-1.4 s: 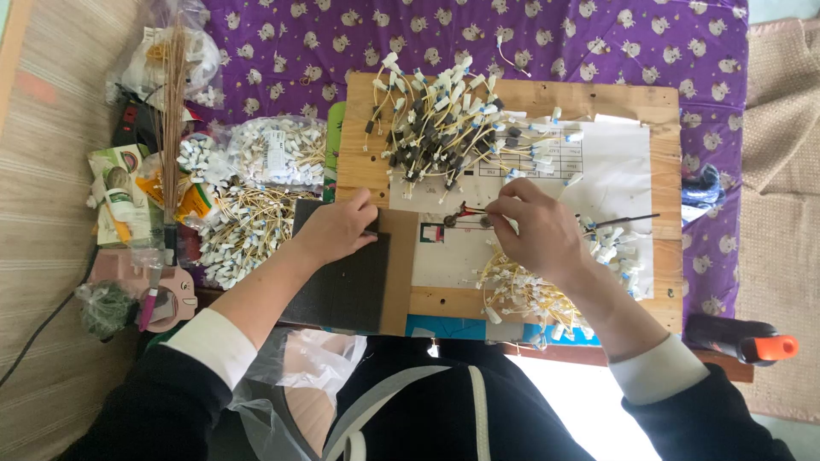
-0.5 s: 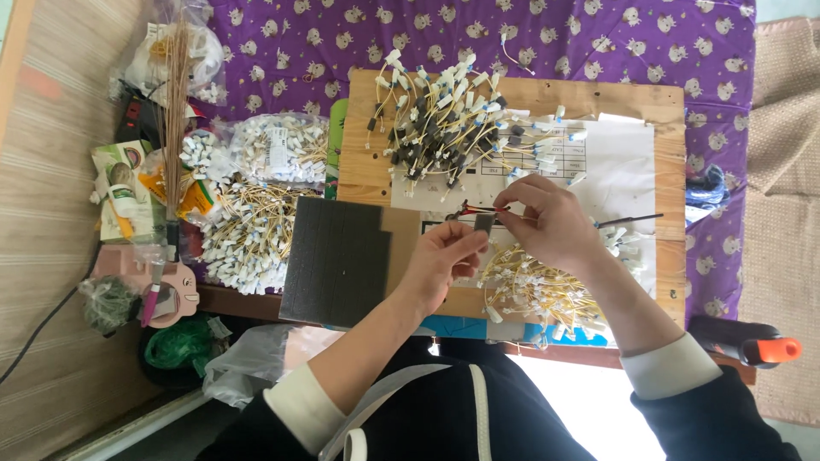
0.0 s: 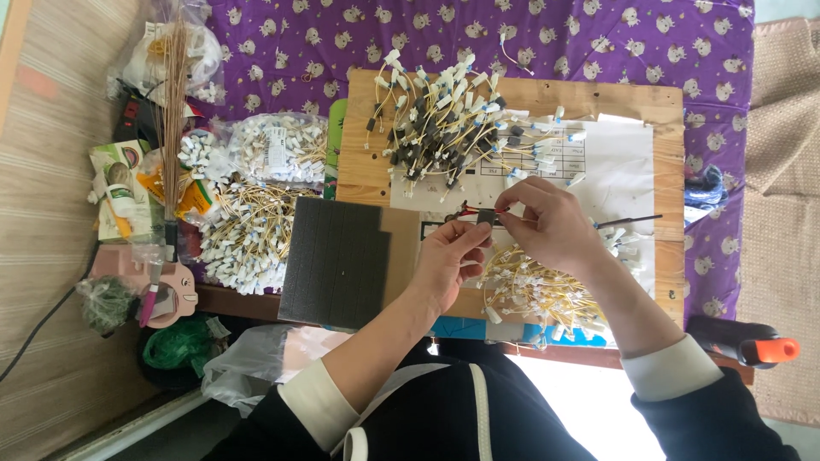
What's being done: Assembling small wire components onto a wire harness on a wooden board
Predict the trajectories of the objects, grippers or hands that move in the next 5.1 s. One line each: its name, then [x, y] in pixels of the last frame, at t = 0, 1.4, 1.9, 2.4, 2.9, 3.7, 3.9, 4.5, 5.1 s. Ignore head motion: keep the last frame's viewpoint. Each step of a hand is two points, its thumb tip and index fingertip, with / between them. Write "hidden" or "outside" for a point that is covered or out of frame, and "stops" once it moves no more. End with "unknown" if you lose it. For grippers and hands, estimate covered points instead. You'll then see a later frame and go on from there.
small dark foam strip: [486, 219] [492, 219] [495, 225] [488, 221] [491, 236] hidden hidden hidden hidden
small dark foam strip: hidden hidden hidden hidden hidden hidden hidden [460, 242] [484, 220]
yellow wire with white connectors: [496, 216] [509, 214] [492, 238] [492, 229] [499, 236] hidden hidden hidden hidden
yellow wire with white connectors: hidden hidden hidden hidden hidden [490, 230] [498, 210] [494, 213] [494, 216]
left hand: [490, 228]/[480, 235] [462, 279]/[486, 290] [454, 191]/[506, 219] [475, 215]/[490, 193] [497, 247]/[526, 208] [374, 267]/[392, 228] [377, 269]/[386, 241] [458, 253]/[445, 223] [482, 226]/[477, 226]
right hand: [508, 215]/[501, 210] [522, 203]/[516, 203] [519, 232]/[512, 241] [523, 232]/[507, 240] [520, 240]/[507, 238] [495, 242]/[481, 233] [492, 205]/[486, 197] [503, 215]/[496, 204] [503, 214]/[493, 206]

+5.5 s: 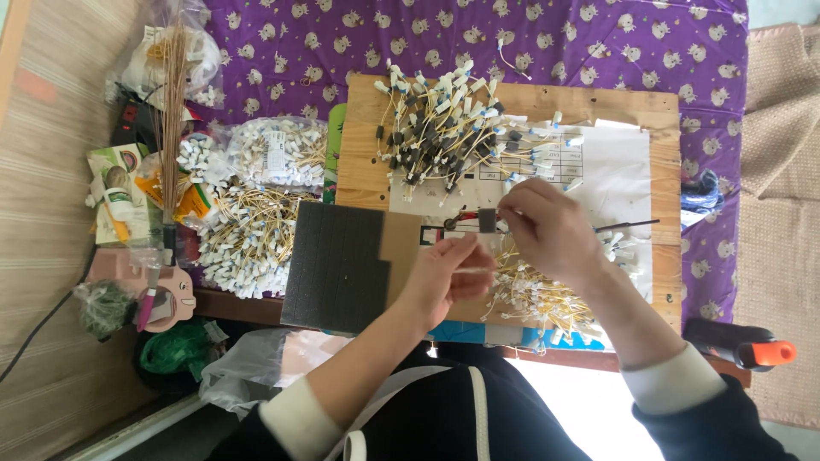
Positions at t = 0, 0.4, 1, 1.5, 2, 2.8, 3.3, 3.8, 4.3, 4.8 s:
black foam sheet on brown backing: [352, 269] [352, 269] [352, 269] [352, 269] [352, 269] [353, 274] [345, 294] stops
small dark foam strip: [487, 220] [494, 235] [496, 237] hidden hidden hidden hidden hidden hidden hidden
small dark foam strip: hidden hidden hidden hidden hidden hidden hidden [418, 257] [486, 227] [484, 225]
yellow wire with white connectors: [493, 227] [495, 237] [500, 243] [451, 176] [415, 128] hidden hidden hidden hidden hidden
yellow wire with white connectors: hidden hidden hidden hidden hidden [477, 221] [481, 222] [490, 224] stops
left hand: [475, 238]/[483, 249] [465, 200]/[506, 223] [482, 223]/[498, 205] [517, 243]/[536, 234] [414, 122]/[415, 110] [388, 285]/[395, 277] [381, 294]/[380, 273] [422, 281]/[416, 269] [486, 237]/[486, 233] [487, 230]/[486, 230]
right hand: [507, 208]/[499, 209] [511, 235]/[507, 242] [513, 243]/[507, 249] [531, 236]/[515, 247] [529, 264]/[519, 258] [476, 220]/[473, 213] [478, 220]/[476, 218] [502, 218]/[494, 212] stops

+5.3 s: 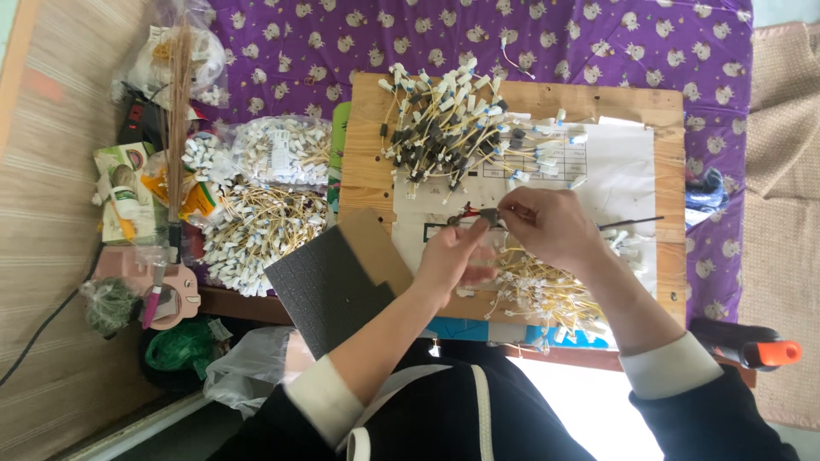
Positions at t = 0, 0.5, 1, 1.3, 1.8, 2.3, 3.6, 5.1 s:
black foam sheet on brown backing: [347, 287] [347, 287] [347, 287] [347, 287] [347, 287] [347, 287] [347, 287] [359, 257]
small dark foam strip: [488, 216] [506, 222] [501, 225] [494, 230] [517, 249] [519, 244] [506, 266] hidden
yellow wire with white connectors: [495, 219] [507, 226] [505, 226] [499, 234] [521, 250] [521, 245] [512, 266] hidden
left hand: [486, 219]/[478, 235] [485, 188]/[520, 208] [481, 212]/[497, 212] [489, 222]/[504, 212] [515, 264]/[536, 236] [510, 251]/[521, 230] [510, 272]/[518, 258] [398, 281]/[396, 259]
right hand: [507, 209]/[501, 208] [528, 225]/[525, 228] [521, 234]/[515, 241] [513, 241]/[508, 245] [528, 217]/[525, 243] [520, 224]/[510, 242] [519, 264]/[512, 277] [495, 215]/[490, 208]

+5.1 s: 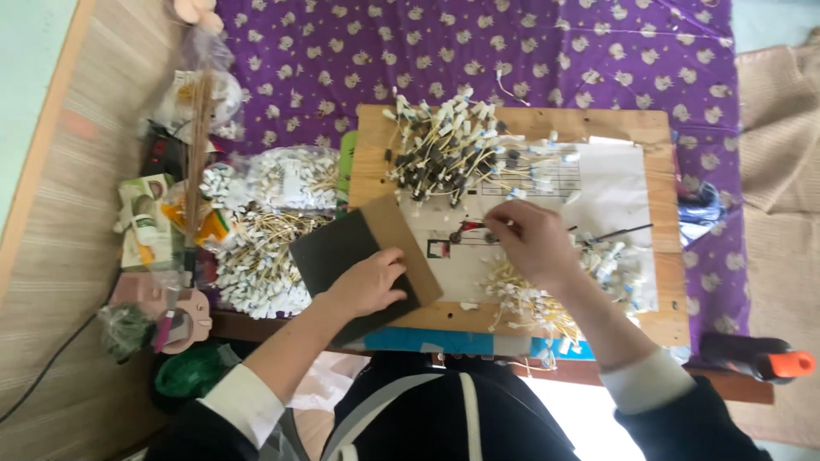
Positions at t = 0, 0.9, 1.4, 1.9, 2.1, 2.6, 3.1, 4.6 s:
small dark foam strip: hidden [484, 233] [484, 233] [486, 228] [491, 228] [491, 236] [490, 254] hidden
yellow wire with white connectors: [492, 227] [491, 228] [493, 231] [494, 237] [495, 237] [493, 241] [498, 254] hidden
left hand: [403, 294]/[401, 273] [482, 244]/[476, 246] [486, 237]/[477, 246] [472, 221]/[506, 248] [453, 196]/[500, 225] [459, 213]/[478, 207] [491, 248]/[492, 216] [428, 323]/[404, 331]
right hand: [490, 225]/[486, 219] [499, 227]/[489, 222] [502, 230]/[492, 226] [504, 217]/[501, 223] [507, 235]/[507, 237] [517, 243]/[503, 253] [506, 257]/[503, 259] [487, 223]/[481, 220]

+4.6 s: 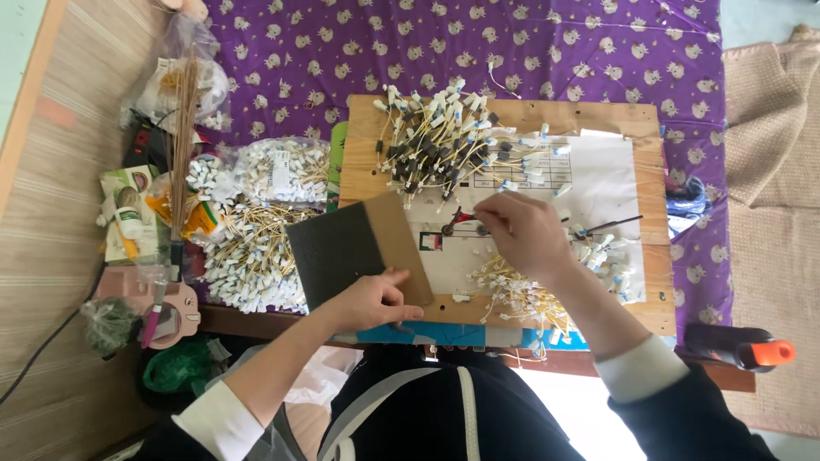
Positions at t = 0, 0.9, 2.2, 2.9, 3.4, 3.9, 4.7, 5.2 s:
black foam sheet on brown backing: [360, 262] [362, 260] [362, 260] [362, 260] [362, 260] [362, 260] [373, 260] [384, 263]
small dark foam strip: hidden [477, 226] [483, 203] [480, 226] [492, 228] hidden hidden hidden
yellow wire with white connectors: [479, 219] [487, 220] [488, 217] [483, 228] [495, 228] hidden hidden hidden
left hand: [423, 315]/[399, 323] [476, 236]/[470, 234] [439, 181]/[493, 211] [463, 211]/[478, 209] [499, 244]/[506, 205] [427, 179]/[429, 152] [360, 227]/[358, 209] [354, 239]/[344, 216]
right hand: [483, 214]/[477, 212] [494, 218]/[485, 212] [504, 216]/[502, 217] [505, 232]/[494, 232] [508, 228]/[505, 239] [525, 238]/[513, 231] [484, 214]/[475, 206] [494, 223]/[488, 213]

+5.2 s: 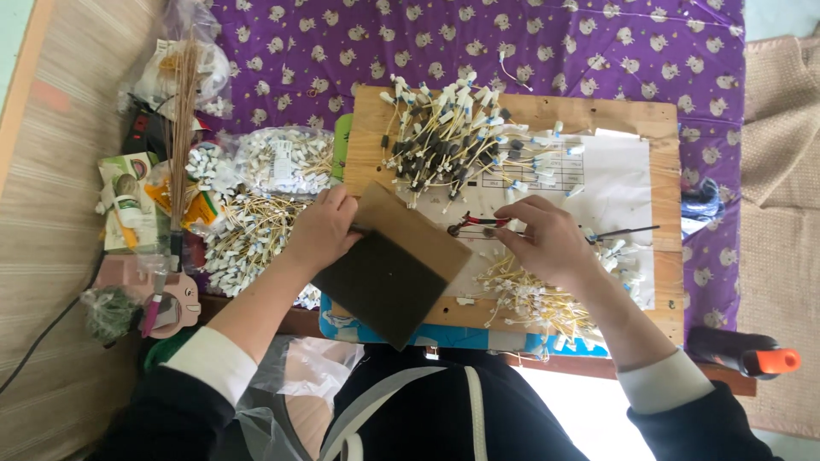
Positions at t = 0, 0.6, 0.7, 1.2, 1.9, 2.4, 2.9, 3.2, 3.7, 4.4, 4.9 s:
small dark foam strip: hidden hidden hidden hidden [484, 233] [487, 227] [492, 224] [494, 229] [489, 237] [507, 248] hidden
yellow wire with white connectors: [491, 227] [493, 227] [495, 226] [493, 227] [494, 226] [497, 227] [497, 229] [497, 229] [494, 241] [506, 248] [418, 160]
left hand: [357, 239]/[347, 215] [374, 238]/[355, 212] [368, 237]/[347, 206] [367, 231]/[351, 206] [486, 248]/[474, 247] [494, 225]/[480, 244] [462, 196]/[499, 214] [505, 247]/[493, 202] [480, 229]/[486, 214] [518, 266]/[520, 208] [419, 174]/[422, 155]
right hand: [503, 230]/[496, 219] [503, 227]/[499, 219] [502, 226]/[500, 218] [503, 228]/[499, 220] [503, 227]/[496, 218] [504, 231]/[492, 217] [514, 230]/[508, 224] [517, 232]/[509, 231] [520, 244]/[504, 255] [523, 246]/[515, 260] [535, 242]/[523, 236]

